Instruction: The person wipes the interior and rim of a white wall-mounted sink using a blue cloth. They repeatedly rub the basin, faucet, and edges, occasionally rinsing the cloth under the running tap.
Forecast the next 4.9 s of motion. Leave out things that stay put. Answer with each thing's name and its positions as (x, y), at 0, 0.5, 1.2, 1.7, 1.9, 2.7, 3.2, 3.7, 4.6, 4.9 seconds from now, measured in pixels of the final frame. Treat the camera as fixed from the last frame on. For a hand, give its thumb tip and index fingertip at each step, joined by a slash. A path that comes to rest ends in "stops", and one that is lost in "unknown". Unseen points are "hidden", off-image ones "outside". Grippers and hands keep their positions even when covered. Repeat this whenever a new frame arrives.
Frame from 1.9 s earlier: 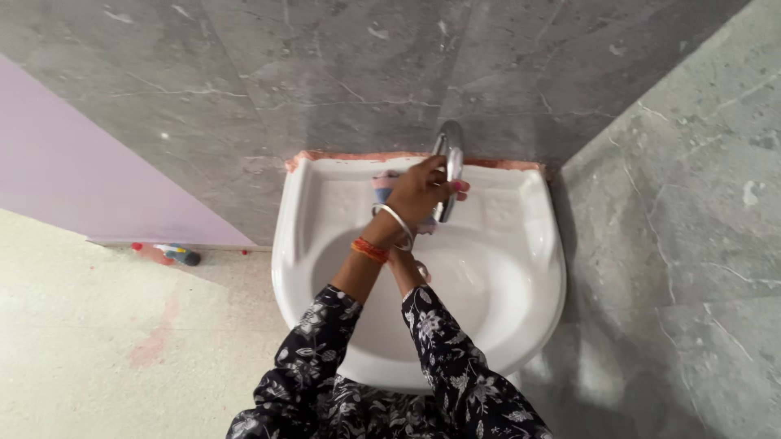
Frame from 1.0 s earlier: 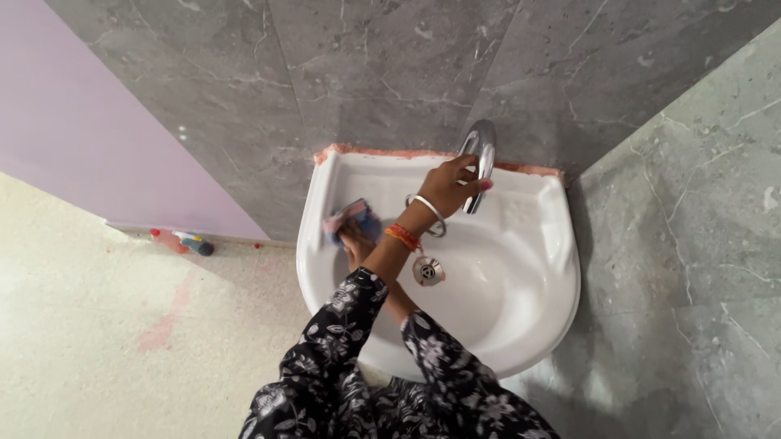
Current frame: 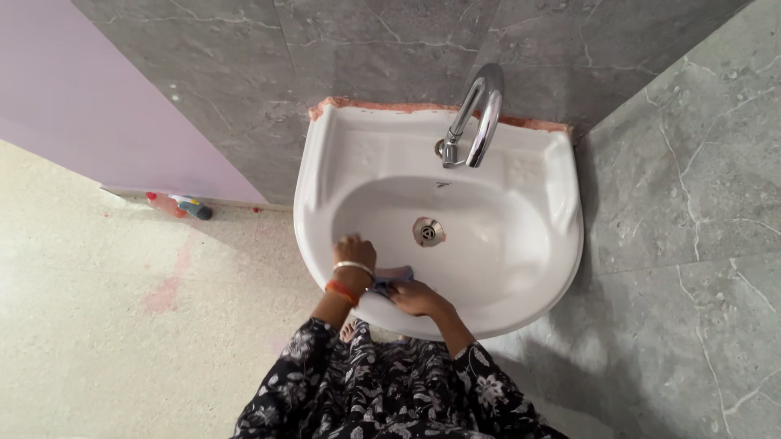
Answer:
blue and pink striped cloth: (389, 280) (393, 285) (462, 295) (408, 294) (402, 287) (462, 243) (463, 236) (482, 248) (389, 285) (348, 230)
left hand: (369, 258)/(365, 249) (409, 303)/(403, 298) (457, 308)/(456, 310) (406, 311)/(408, 313) (411, 305)/(418, 302) (485, 280)/(478, 259) (487, 277)/(480, 255) (505, 285)/(514, 264) (386, 307)/(396, 291) (340, 275)/(356, 244)
right hand: (395, 292)/(394, 295) (403, 303)/(407, 308) (454, 307)/(453, 300) (397, 313)/(400, 304) (408, 307)/(407, 302) (467, 263)/(464, 242) (475, 256)/(468, 234) (500, 261)/(491, 234) (396, 303)/(394, 302) (349, 271)/(348, 259)

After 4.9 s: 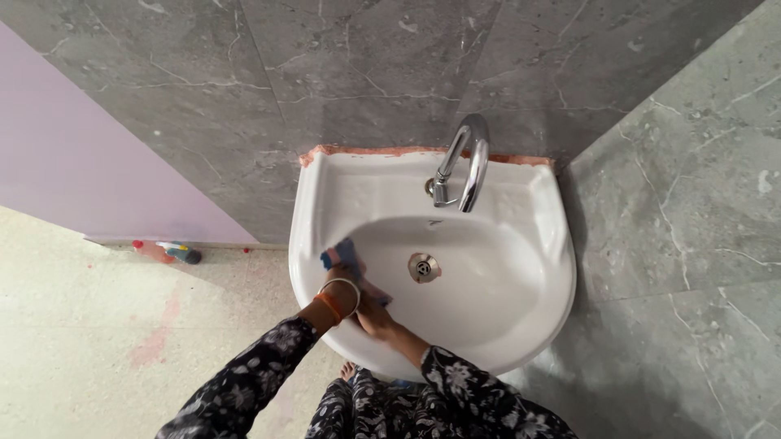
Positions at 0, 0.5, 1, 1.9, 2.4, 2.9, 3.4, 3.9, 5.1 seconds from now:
blue and pink striped cloth: (349, 265) (383, 225) (416, 218) (470, 231) (445, 250) (415, 287) (376, 258) (417, 253) (450, 303)
left hand: (344, 313)/(358, 279) (362, 247)/(388, 231) (404, 239)/(420, 231) (455, 268)/(477, 245) (444, 298)/(447, 268) (427, 333)/(424, 317) (394, 291)/(390, 278) (428, 293)/(428, 269) (451, 332)/(444, 329)
right hand: (352, 306)/(350, 293) (355, 247)/(371, 233) (420, 235)/(404, 226) (476, 245)/(480, 241) (460, 270)/(460, 261) (432, 316)/(427, 303) (395, 288)/(391, 262) (440, 271)/(439, 248) (459, 324)/(461, 323)

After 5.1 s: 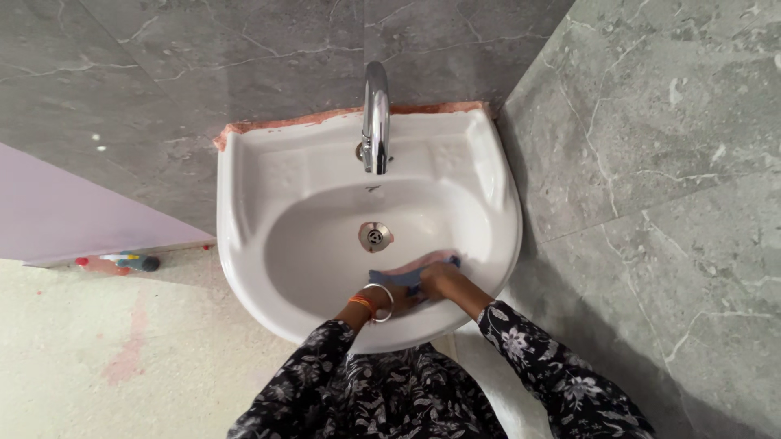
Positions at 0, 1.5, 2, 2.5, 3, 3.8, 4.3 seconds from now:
blue and pink striped cloth: (412, 272) (395, 296) (344, 311) (440, 280) (460, 242) (381, 321) (270, 287)
left hand: (415, 301)/(410, 299) (392, 312)/(390, 308) (348, 329)/(339, 324) (435, 300)/(436, 296) (467, 285)/(452, 285) (361, 368)/(366, 326) (290, 331)/(270, 298)
right hand: (425, 291)/(428, 290) (398, 301)/(413, 312) (361, 315)/(363, 318) (451, 280)/(460, 279) (470, 244)/(469, 222) (405, 343)/(398, 318) (282, 323)/(279, 290)

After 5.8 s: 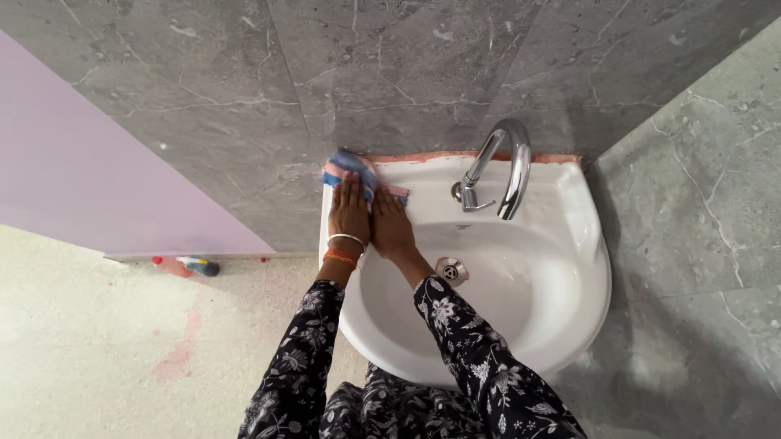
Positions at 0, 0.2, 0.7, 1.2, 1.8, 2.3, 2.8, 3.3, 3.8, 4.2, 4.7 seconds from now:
blue and pink striped cloth: (360, 176) (377, 185) (397, 193) (408, 193) (436, 206) (454, 208) (457, 210) (456, 208) (456, 204) (461, 222) (508, 221)
left hand: (366, 207)/(361, 182) (379, 215)/(368, 192) (397, 219)/(387, 194) (413, 235)/(400, 195) (436, 253)/(435, 204) (448, 244)/(440, 193) (464, 228)/(459, 186) (463, 226)/(455, 188) (453, 229)/(455, 186) (457, 253)/(455, 203) (499, 264)/(501, 215)
right hand: (372, 220)/(377, 193) (383, 218)/(391, 191) (405, 215)/(414, 189) (423, 218)/(435, 193) (460, 240)/(466, 212) (478, 223)/(484, 206) (479, 197)/(480, 185) (469, 211)/(481, 185) (472, 212)/(475, 192) (493, 223)/(492, 201) (515, 215)/(519, 196)

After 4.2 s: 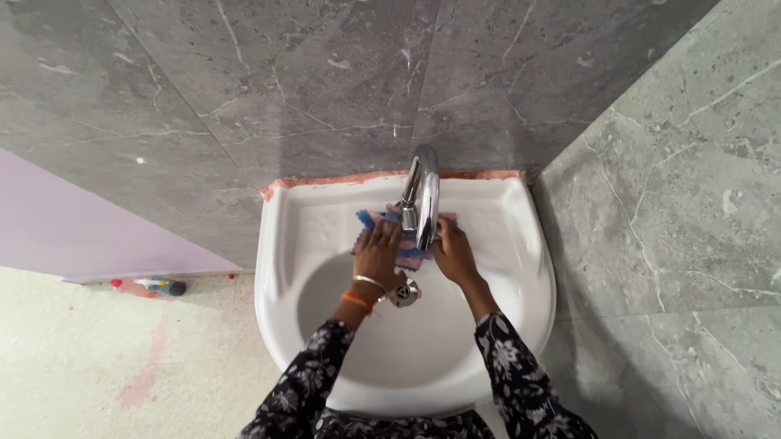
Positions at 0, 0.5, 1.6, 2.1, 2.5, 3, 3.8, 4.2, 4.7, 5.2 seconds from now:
blue and pink striped cloth: (404, 241) (451, 238) (500, 241) (514, 255) (521, 284) (515, 328) (493, 378) (497, 376) (449, 403) (399, 410)
left hand: (401, 273)/(397, 223) (445, 282)/(444, 232) (499, 282)/(499, 239) (502, 305)/(516, 259) (509, 339)/(527, 292) (500, 369)/(518, 336) (494, 410)/(499, 378) (482, 407)/(497, 377) (443, 427)/(448, 405) (382, 418)/(396, 407)
right hand: (436, 241)/(434, 218) (457, 232)/(461, 213) (506, 260)/(540, 241) (523, 273)/(555, 255) (525, 307)/(557, 287) (516, 345)/(553, 329) (506, 399)/(516, 381) (513, 386)/(526, 368) (467, 422)/(477, 401) (419, 433)/(427, 416)

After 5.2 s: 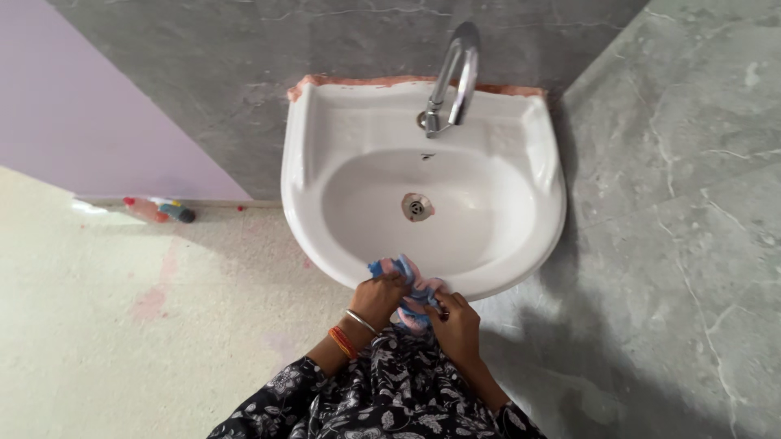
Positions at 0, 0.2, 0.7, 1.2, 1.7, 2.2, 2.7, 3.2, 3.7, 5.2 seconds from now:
blue and pink striped cloth: (409, 289) (395, 289) (364, 283) (348, 270) (327, 255) (319, 204) (319, 170) (410, 148) (387, 141) (355, 130)
left hand: (393, 295)/(407, 287) (381, 291)/(391, 282) (348, 286)/(359, 273) (334, 274)/(347, 265) (314, 262)/(325, 252) (301, 195)/(297, 186) (321, 212)/(298, 183) (325, 220)/(295, 191) (330, 222)/(297, 192) (325, 167)/(308, 125)
right hand: (427, 307)/(435, 294) (412, 307)/(420, 296) (386, 302)/(389, 288) (367, 291)/(369, 277) (342, 278)/(341, 262) (331, 197)/(331, 187) (323, 174)/(326, 154) (406, 157)/(401, 137) (384, 145)/(381, 129) (339, 129)/(335, 108)

